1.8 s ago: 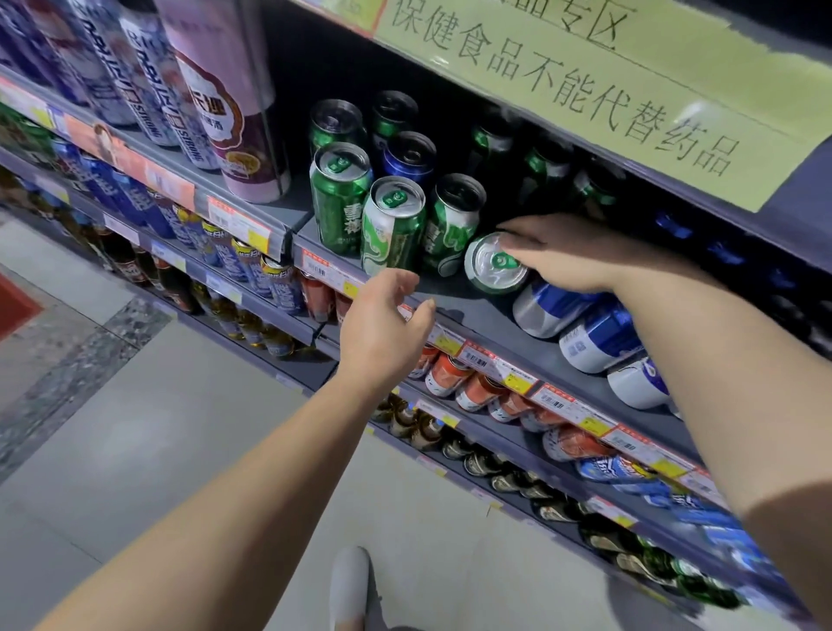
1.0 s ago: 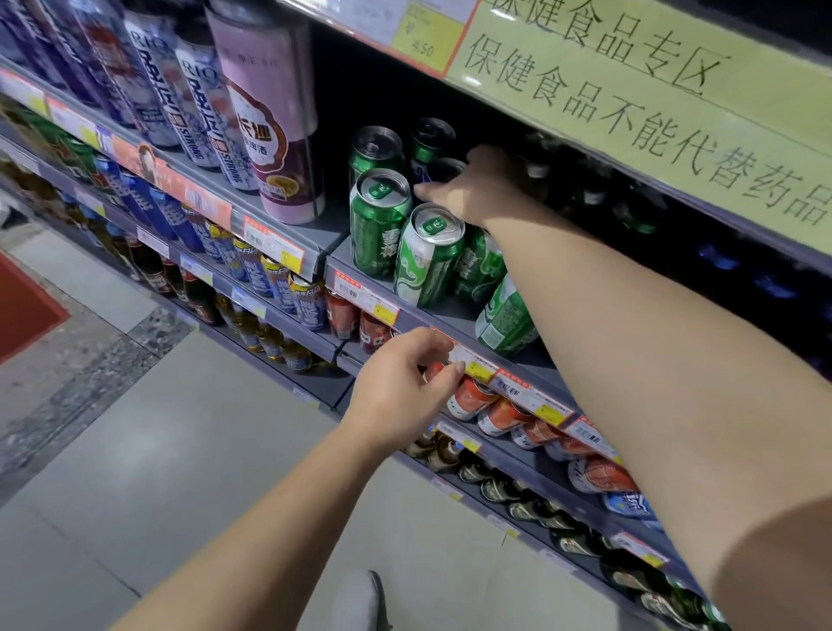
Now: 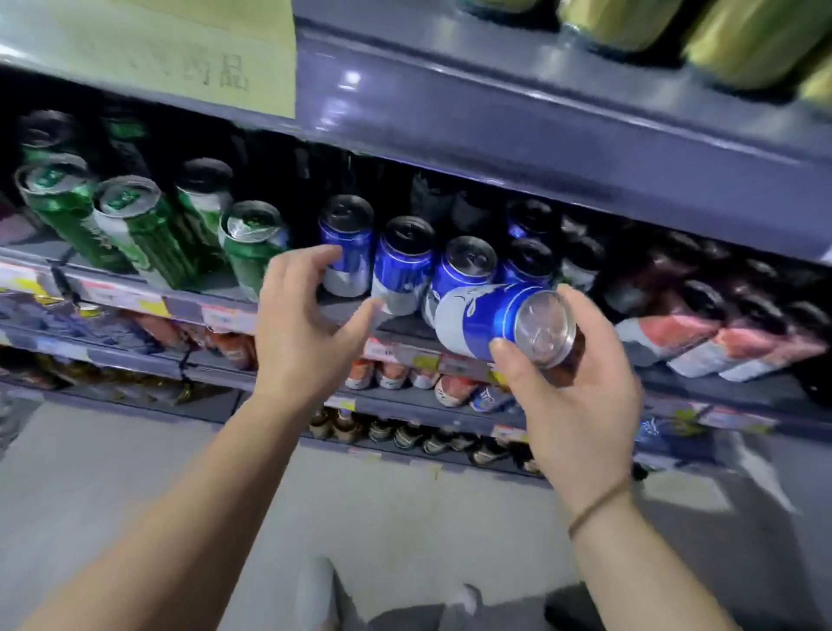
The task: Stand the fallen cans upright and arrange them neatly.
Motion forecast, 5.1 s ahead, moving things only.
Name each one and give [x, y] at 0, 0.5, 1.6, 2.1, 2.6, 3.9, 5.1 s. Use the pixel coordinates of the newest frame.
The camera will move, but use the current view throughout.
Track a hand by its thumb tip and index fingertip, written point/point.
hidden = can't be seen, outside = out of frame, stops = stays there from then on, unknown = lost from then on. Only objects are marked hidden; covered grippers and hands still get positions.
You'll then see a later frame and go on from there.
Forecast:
blue and white beer can: [504, 324] [552, 326] [515, 278] stops
blue and white beer can: [346, 245] [346, 245] [346, 245] [346, 245] [346, 245] [346, 245] [406, 254]
blue and white beer can: [460, 271] [463, 257] [483, 206] stops
green and silver beer can: [578, 263] [578, 263] [598, 309] [364, 313] [245, 247] [219, 228] [219, 228]
green and silver beer can: hidden [591, 231] [591, 231] [595, 278] [598, 316] [283, 241] [283, 241]
left hand: [375, 299]/[332, 255] [468, 283]/[446, 301] [546, 364]/[503, 295] [421, 348]/[367, 301] [298, 271]/[240, 248] [307, 272]/[309, 248] [427, 290]/[401, 251]
right hand: [499, 344]/[546, 285] [532, 324]/[562, 287] [569, 328]/[609, 300] unknown

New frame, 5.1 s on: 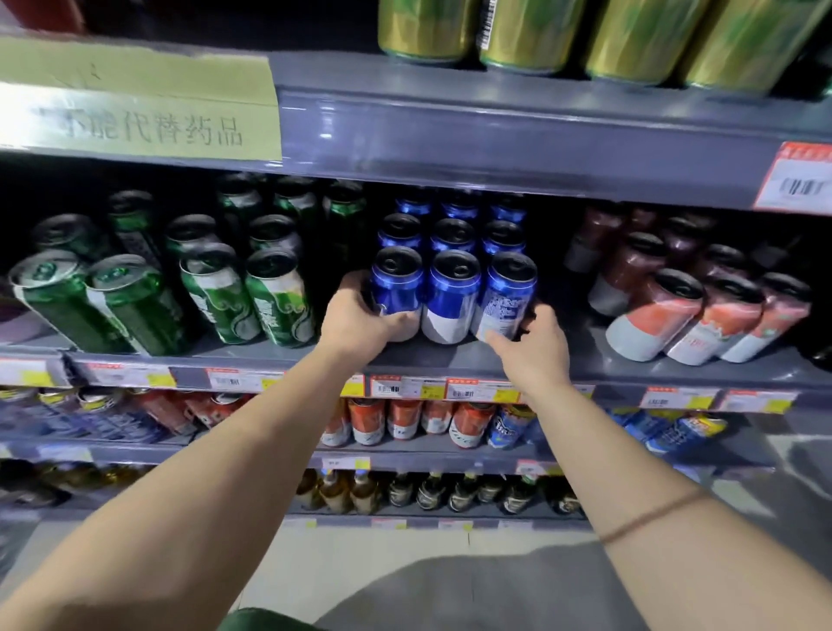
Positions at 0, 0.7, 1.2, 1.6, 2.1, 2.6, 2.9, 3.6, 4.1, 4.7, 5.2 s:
blue and white beer can: [504, 297] [516, 294] [515, 291] [523, 294] [527, 292] [526, 293] [528, 298] [522, 296] stops
blue and white beer can: [397, 291] [403, 285] [407, 286] [416, 287] stops
blue and white beer can: [451, 297] [451, 297] [451, 297] [451, 297] [451, 297] [451, 297] [451, 297] [451, 297] [451, 297] [469, 294] [472, 290]
left hand: [421, 317]/[391, 288] [441, 321]/[378, 296] [430, 320]/[400, 249] [434, 329]/[422, 300] [437, 327]/[394, 306] [427, 329]/[400, 300] [425, 329]/[401, 304] [429, 325]/[397, 290] stops
right hand: [482, 329]/[518, 314] [486, 322]/[528, 314] [470, 318]/[524, 306] [501, 320]/[528, 303] [493, 322]/[528, 304] [492, 325]/[527, 307] [499, 333]/[532, 305] [510, 333]/[530, 294] [532, 309]/[575, 258] [474, 302]/[473, 249] [466, 292]/[474, 247]

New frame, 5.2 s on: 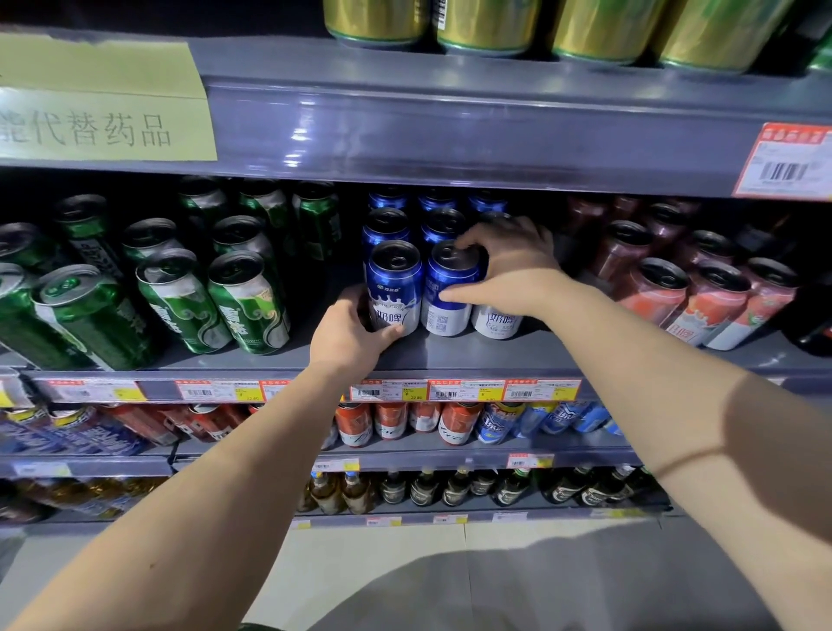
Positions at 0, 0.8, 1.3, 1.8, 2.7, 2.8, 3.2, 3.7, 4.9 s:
pink and white beer can: [653, 290] [653, 290] [653, 290] [636, 299] [665, 297] [678, 296] [677, 295] [640, 299] [606, 299]
pink and white beer can: [751, 303] [751, 303] [751, 303] [737, 300] [732, 306] [732, 306] [732, 306] [732, 306] [735, 298]
pink and white beer can: hidden hidden [706, 250] [706, 250] [709, 249] [706, 247] [729, 250] [726, 244] [726, 244]
left hand: [407, 321]/[374, 290] [408, 319]/[374, 284] [527, 345]/[502, 293] [664, 351]/[578, 259] [714, 303]/[605, 230] [721, 303]/[636, 231] [717, 306]/[644, 237] [661, 321]/[617, 245] [641, 347]/[592, 301]
right hand: [444, 290]/[452, 242] [451, 287]/[452, 241] [594, 301]/[604, 287] [706, 336]/[748, 295] [712, 238]/[703, 215] [695, 249]/[686, 227] [714, 241]/[700, 220] [661, 247]/[647, 222] [700, 334]/[721, 285]

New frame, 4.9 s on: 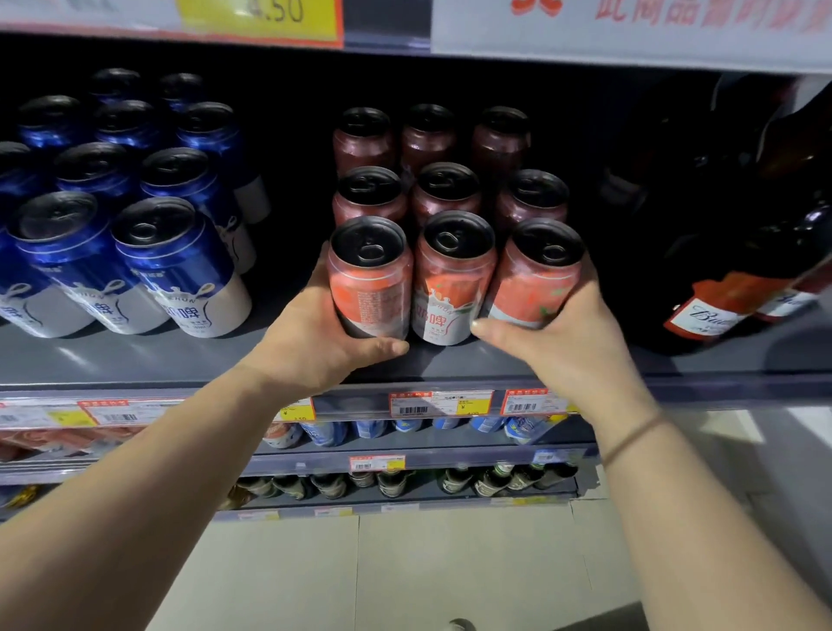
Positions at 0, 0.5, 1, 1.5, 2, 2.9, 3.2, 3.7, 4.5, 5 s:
brown Budweiser bottle: [728, 280] [728, 280] [728, 280] [712, 244] [703, 239] hidden hidden hidden hidden hidden
brown Budweiser bottle: [799, 280] [799, 280] [799, 280] [808, 238] [801, 239] hidden hidden hidden hidden hidden
left hand: [408, 348]/[372, 280] [414, 342]/[386, 292] [596, 385]/[555, 318] [695, 332]/[640, 284] [686, 318]/[629, 268] outside outside outside outside outside
right hand: [468, 333]/[538, 256] [476, 317]/[520, 255] [717, 347]/[791, 324] [721, 315]/[772, 278] [718, 321]/[753, 274] outside outside outside outside outside

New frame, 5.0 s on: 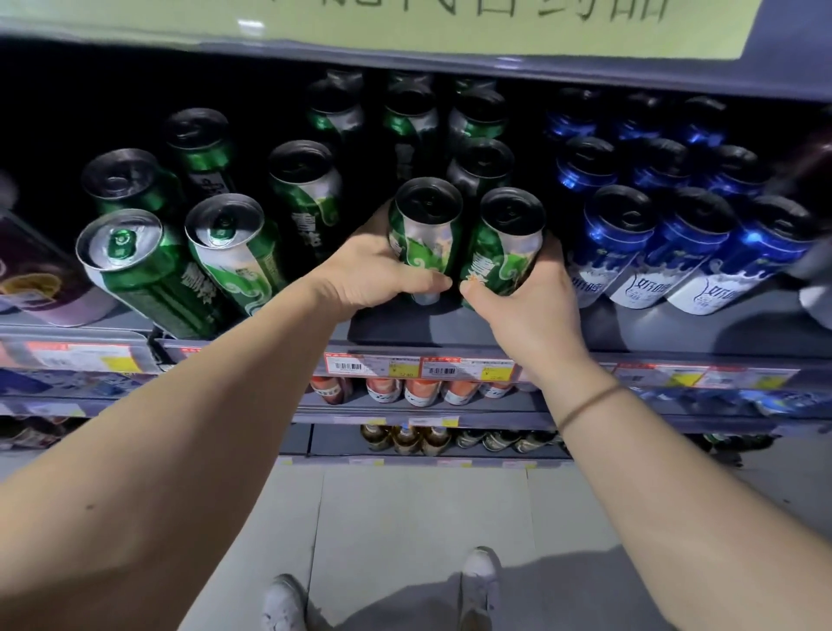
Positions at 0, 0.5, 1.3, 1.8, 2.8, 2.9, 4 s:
green and silver beer can: [425, 234] [419, 239] [377, 258] stops
green and silver beer can: [502, 242] [498, 239] [446, 279] [446, 279] [446, 279] [446, 279] [487, 242]
green and silver beer can: [153, 273] [153, 273] [153, 273] [151, 274] [342, 238] [342, 238] [331, 233]
green and silver beer can: [238, 254] [238, 254] [238, 254] [238, 254] [307, 167] [311, 169] [334, 150]
green and silver beer can: [308, 195] [308, 195] [304, 195] [388, 177] [409, 155] stops
left hand: [452, 293]/[447, 281] [447, 289]/[405, 248] [217, 269]/[151, 223] [226, 303]/[166, 273] [288, 278]/[303, 217] [302, 290]/[308, 223] [353, 286]/[326, 240]
right hand: [470, 277]/[517, 235] [461, 275]/[512, 239] [298, 211]/[310, 115] [370, 191]/[374, 128] [396, 245]/[381, 188] [462, 242]/[479, 166] [433, 277]/[535, 216]

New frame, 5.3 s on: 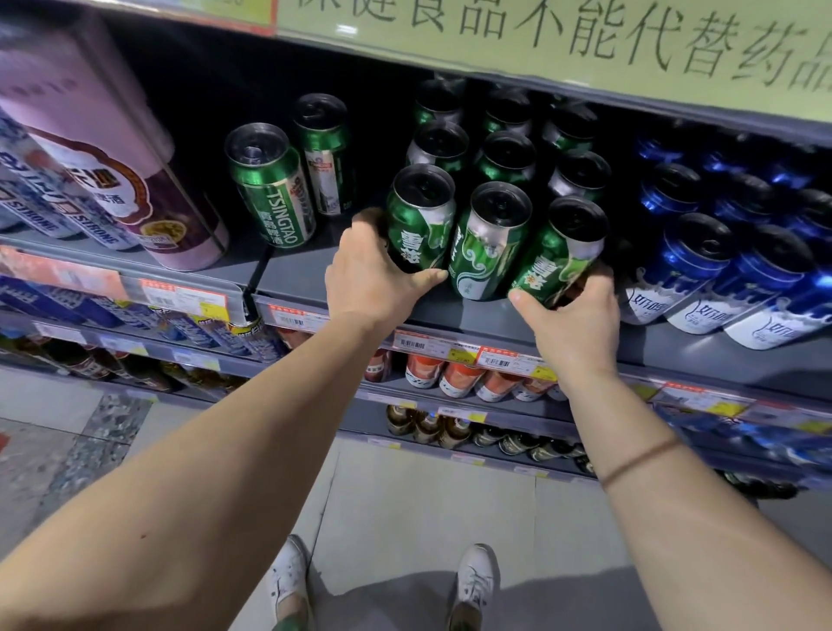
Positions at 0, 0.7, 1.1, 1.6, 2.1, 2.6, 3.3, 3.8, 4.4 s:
blue and white beer can: [676, 268] [676, 268] [676, 268] [676, 268] [676, 268] [676, 268] [656, 264] [662, 270] [662, 270]
green and silver beer can: [559, 251] [558, 253] [558, 253] [558, 253] [550, 253] [540, 255] stops
green Tsingtao can: [272, 186] [272, 186] [265, 163] [300, 194] [298, 200] [298, 200] [298, 200] hidden hidden
left hand: [452, 269]/[391, 218] [484, 271]/[482, 195] [359, 185]/[276, 151] [331, 242]/[288, 222] [353, 260]/[268, 209] [551, 356]/[508, 294] [677, 305]/[620, 274] outside/[801, 327] outside
right hand: [517, 288]/[569, 273] [516, 303]/[560, 285] [509, 304]/[561, 282] [510, 301]/[559, 285] [518, 299]/[558, 286] [634, 330]/[627, 311] [755, 333]/[778, 317] outside outside

